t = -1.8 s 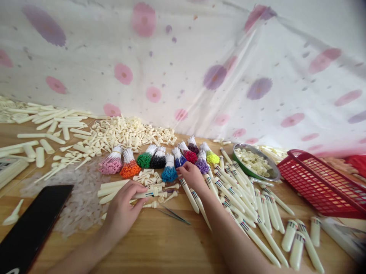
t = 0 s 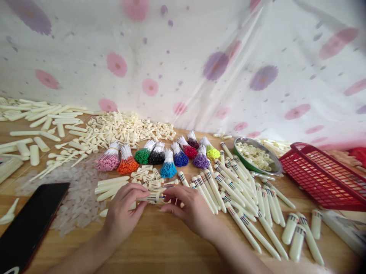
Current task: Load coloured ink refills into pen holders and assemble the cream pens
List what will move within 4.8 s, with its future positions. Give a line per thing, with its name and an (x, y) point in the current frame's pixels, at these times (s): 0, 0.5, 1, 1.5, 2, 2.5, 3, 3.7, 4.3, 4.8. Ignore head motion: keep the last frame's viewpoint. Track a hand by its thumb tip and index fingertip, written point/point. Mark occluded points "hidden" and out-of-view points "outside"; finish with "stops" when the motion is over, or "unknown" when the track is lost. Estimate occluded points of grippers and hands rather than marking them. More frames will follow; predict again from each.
cream multicolour pen barrel: (146, 197) (147, 197) (147, 197) (149, 200) (149, 202) (150, 201) (151, 201) (152, 200) (150, 202) (150, 204)
left hand: (142, 196)/(148, 198) (141, 195)/(147, 198) (142, 196)/(148, 198) (145, 198)/(150, 200) (145, 199)/(151, 202) (145, 199)/(150, 204) (145, 201)/(151, 206) (151, 201)/(157, 195) (148, 202)/(153, 197) (149, 203)/(154, 200)
right hand: (161, 207)/(162, 199) (165, 198)/(158, 198) (161, 199)/(156, 203) (164, 202)/(160, 211) (162, 205)/(161, 215) (161, 210)/(159, 208) (158, 210)/(160, 208) (160, 204)/(165, 202) (162, 200)/(163, 202) (159, 208)/(165, 211)

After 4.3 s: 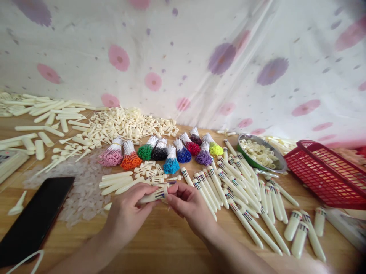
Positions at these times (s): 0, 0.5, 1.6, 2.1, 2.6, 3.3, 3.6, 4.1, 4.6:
left hand: (151, 197)/(157, 192) (153, 198)/(158, 195) (143, 196)/(154, 196) (142, 193)/(153, 193) (160, 196)/(155, 197) (159, 200)/(158, 200) (158, 195)/(157, 195) (161, 196)/(159, 196) (147, 195)/(157, 198)
right hand: (166, 195)/(167, 197) (163, 202)/(168, 205) (164, 214)/(167, 209) (162, 205)/(166, 204) (163, 198)/(165, 194) (158, 206)/(167, 203) (163, 199)/(166, 195) (166, 200)/(165, 197) (165, 208)/(172, 208)

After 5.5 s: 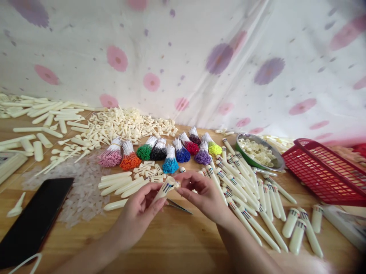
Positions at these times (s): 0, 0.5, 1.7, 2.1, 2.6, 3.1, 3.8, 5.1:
cream multicolour pen barrel: (163, 192) (157, 201) (157, 202) (156, 196) (154, 187) (153, 186) (153, 187) (148, 188)
left hand: (165, 197)/(166, 188) (164, 200)/(158, 192) (152, 197)/(151, 198) (147, 193)/(152, 194) (144, 185)/(152, 188) (144, 184)/(152, 187) (144, 185)/(152, 188) (140, 185)/(146, 186)
right hand: (177, 189)/(174, 180) (168, 203)/(161, 187) (181, 207)/(169, 204) (175, 203)/(166, 204) (164, 188)/(161, 190) (168, 189)/(161, 189) (167, 190)/(161, 191) (174, 188)/(171, 189)

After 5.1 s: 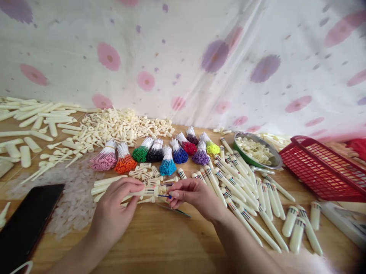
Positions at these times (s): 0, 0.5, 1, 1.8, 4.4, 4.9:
cream multicolour pen barrel: (144, 193) (145, 193) (151, 184) (142, 186) (148, 199) (143, 195)
blue ink refill: (164, 196) (165, 196) (167, 187) (169, 175) hidden hidden
left hand: (135, 190)/(142, 191) (135, 192)/(143, 190) (144, 177)/(153, 183) (139, 187)/(141, 181) (145, 204)/(147, 193) (144, 200)/(142, 192)
right hand: (171, 193)/(168, 193) (172, 192)/(169, 194) (161, 183)/(161, 187) (183, 166)/(182, 172) (331, 168)/(348, 175) (248, 141)/(248, 142)

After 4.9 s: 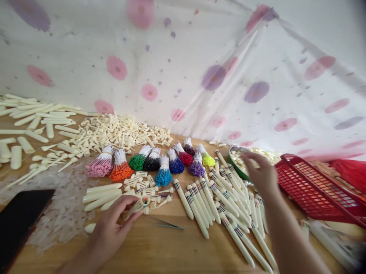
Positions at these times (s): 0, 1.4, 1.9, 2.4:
cream multicolour pen barrel: (138, 206) (136, 216) stops
left hand: (138, 211)/(137, 202) (139, 209)/(140, 196) (138, 209)/(141, 196) (140, 210)/(144, 197)

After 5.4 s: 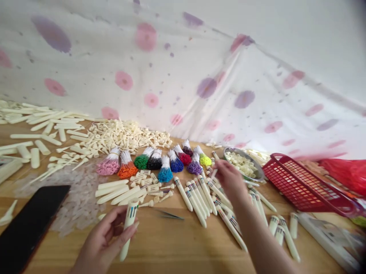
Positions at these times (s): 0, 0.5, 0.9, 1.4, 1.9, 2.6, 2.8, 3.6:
cream multicolour pen barrel: (128, 230) (156, 208) (155, 207) (144, 201) (140, 198) (143, 202) stops
left hand: (133, 226)/(132, 211) (163, 206)/(160, 197) (158, 210)/(156, 199) (147, 202)/(150, 193) (140, 201)/(145, 191) (143, 205)/(146, 194) stops

